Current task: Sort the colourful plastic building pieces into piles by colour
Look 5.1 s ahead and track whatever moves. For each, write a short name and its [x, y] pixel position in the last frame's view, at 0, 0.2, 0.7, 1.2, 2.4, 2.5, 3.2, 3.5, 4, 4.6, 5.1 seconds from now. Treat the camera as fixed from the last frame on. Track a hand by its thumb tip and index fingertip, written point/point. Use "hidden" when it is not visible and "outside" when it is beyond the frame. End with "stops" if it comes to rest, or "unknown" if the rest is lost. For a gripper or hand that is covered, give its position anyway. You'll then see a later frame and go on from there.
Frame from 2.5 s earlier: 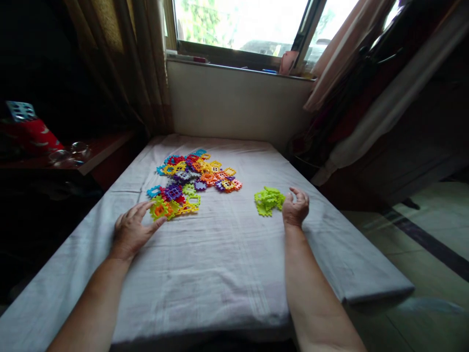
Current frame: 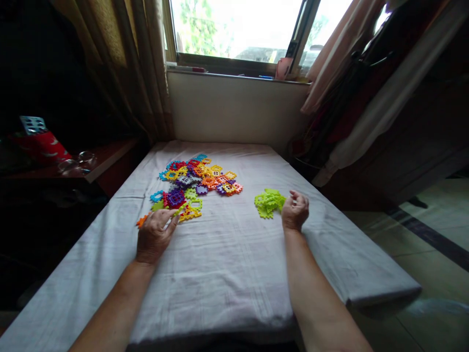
lime green solid square piece: [178, 210] [198, 221] [205, 218] [285, 201] [284, 208] stops
lime green square frame piece: [195, 203] [195, 203] [195, 203] [195, 203] [225, 210] [227, 211] [217, 208] [217, 211] [279, 196] hidden hidden
lime green lattice piece: [191, 194] [191, 194] [191, 194] [191, 194] [191, 194] [191, 194] [191, 194] [191, 194] [194, 194] [223, 198] [271, 194]
yellow triangle piece: [189, 214] [190, 214] [194, 215] [197, 216] [189, 227] stops
left hand: [178, 217]/[178, 212] [191, 220]/[191, 215] [195, 222]/[196, 214] [195, 223]/[196, 215] [222, 218]/[223, 215] [225, 220]/[225, 217] [209, 214]/[210, 211] [197, 205]/[197, 201] [194, 198]/[191, 200] [223, 204]/[222, 203] [273, 199]/[273, 198]
right hand: [290, 198]/[287, 192] [246, 201]/[242, 197] [213, 217]/[213, 217] [293, 200]/[290, 197] [252, 200]/[249, 199] [237, 206]/[236, 201] [246, 202]/[244, 199] [218, 217]/[217, 209] [274, 195]/[278, 191] [292, 193]/[289, 190] [297, 193]/[292, 192]

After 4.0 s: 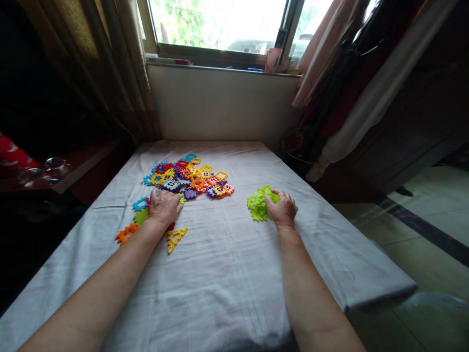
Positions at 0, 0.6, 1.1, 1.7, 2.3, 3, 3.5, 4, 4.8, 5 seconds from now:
lime green lattice piece: [181, 199] [213, 203] [264, 195] hidden hidden hidden hidden hidden hidden hidden
lime green solid tile: [141, 217] [141, 217] [141, 217] [142, 215] [172, 200] [254, 205] [253, 200] hidden hidden hidden
pile of lime green pieces: [262, 203] [262, 203] [262, 203] [262, 203] [262, 203] [263, 203] [264, 198] [259, 169] [257, 161] [257, 161]
left hand: [182, 204]/[179, 206] [212, 210]/[212, 208] [266, 201]/[266, 200] [152, 217]/[148, 207] [176, 208]/[172, 195] [244, 211]/[240, 194] [151, 192]/[151, 189] [130, 196]/[131, 199] [136, 198]/[137, 202] [137, 198]/[139, 202]
right hand: [267, 196]/[271, 191] [285, 193]/[282, 189] [290, 193]/[286, 191] [288, 197]/[285, 193] [287, 195]/[284, 194] [268, 194]/[277, 189] [248, 203]/[258, 190] [247, 171]/[254, 164] [234, 161]/[235, 155] [191, 163]/[195, 158]

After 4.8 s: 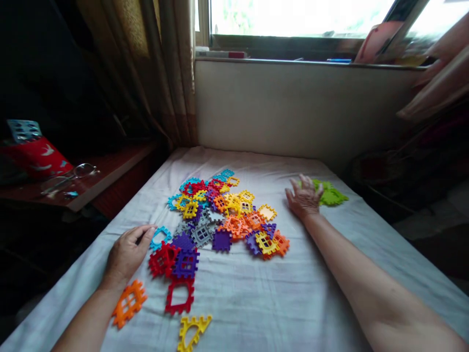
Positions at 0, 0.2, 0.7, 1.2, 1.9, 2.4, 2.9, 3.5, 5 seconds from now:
purple window piece: [186, 263] [186, 263] [186, 263] [186, 263] [186, 263] [186, 263] outside hidden hidden
left hand: [153, 230]/[155, 230] [155, 230]/[158, 230] [157, 230]/[161, 229] [157, 230]/[161, 228] [157, 230]/[155, 218] [160, 230]/[164, 222] [191, 278]/[187, 246] [148, 263]/[152, 246] [156, 267]/[161, 249]
right hand: [286, 189]/[288, 179] [228, 186]/[233, 177] [200, 233]/[198, 209] [226, 180]/[234, 172] [191, 212]/[189, 208] [222, 255]/[222, 253] [258, 274]/[253, 260] [266, 281]/[259, 263] [240, 292]/[236, 279]

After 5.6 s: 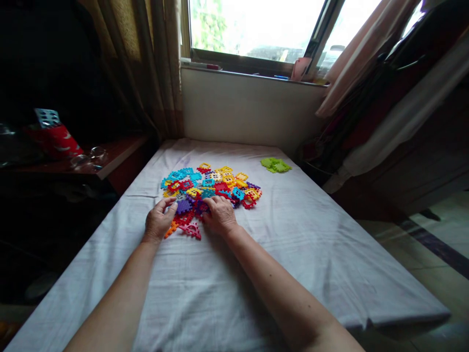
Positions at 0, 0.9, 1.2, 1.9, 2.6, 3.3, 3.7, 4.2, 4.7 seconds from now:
red open frame piece: hidden [203, 217] [208, 212] [271, 206] [282, 213] stops
purple window piece: [203, 206] hidden hidden [228, 217] [228, 217] [228, 217] [228, 217] [230, 225] [231, 227]
right hand: [203, 214]/[203, 202] [202, 226]/[207, 224] [214, 210]/[212, 212] [263, 202]/[264, 199] [253, 199]/[252, 197] [271, 210]/[269, 203] [246, 200]/[247, 189] [231, 208]/[233, 212] [222, 196]/[221, 192]

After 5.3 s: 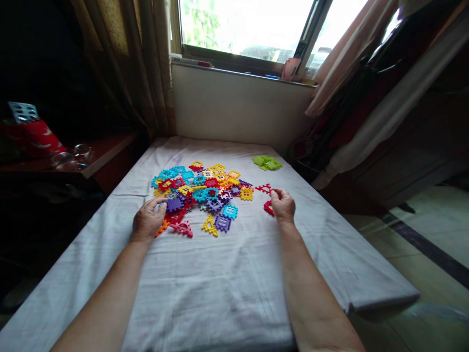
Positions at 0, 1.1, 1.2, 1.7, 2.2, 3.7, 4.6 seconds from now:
red triangle piece: [264, 189] [272, 206] [272, 206] [272, 206] [272, 206] hidden hidden
red solid square piece: [212, 183] [212, 183] [212, 183] [212, 183] [212, 183] [212, 183] [230, 180]
right hand: [271, 191]/[269, 191] [224, 194]/[223, 190] [221, 195]/[222, 193] [242, 202]/[238, 201] [232, 200]/[230, 191] [258, 196]/[258, 189] [236, 182]/[232, 179]

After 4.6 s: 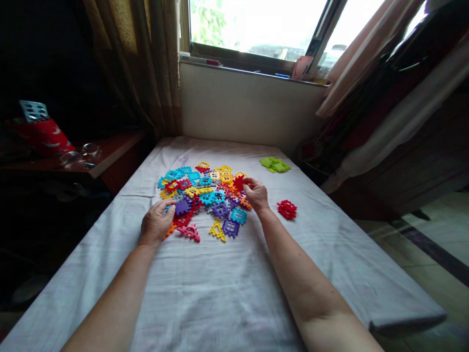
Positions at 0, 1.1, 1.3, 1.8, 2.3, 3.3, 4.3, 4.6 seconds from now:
red solid square piece: [239, 183] [283, 216] [283, 216] [283, 216] [283, 216] [283, 216] [283, 216] hidden
pinkish red triangle piece: [190, 233] [190, 233] [190, 233] [190, 233] [190, 233] [199, 223] [292, 210] hidden
left hand: [172, 206]/[176, 204] [172, 207]/[176, 204] [173, 206]/[176, 204] [172, 206]/[176, 204] [174, 206]/[176, 202] [192, 226]/[188, 207] [188, 221]/[184, 208] [193, 219]/[190, 204]
right hand: [245, 185]/[240, 181] [236, 193]/[234, 188] [227, 188]/[229, 184] [226, 192]/[226, 190] [264, 192]/[262, 192] [199, 230]/[203, 220] [287, 211]/[294, 207] [266, 209]/[264, 205]

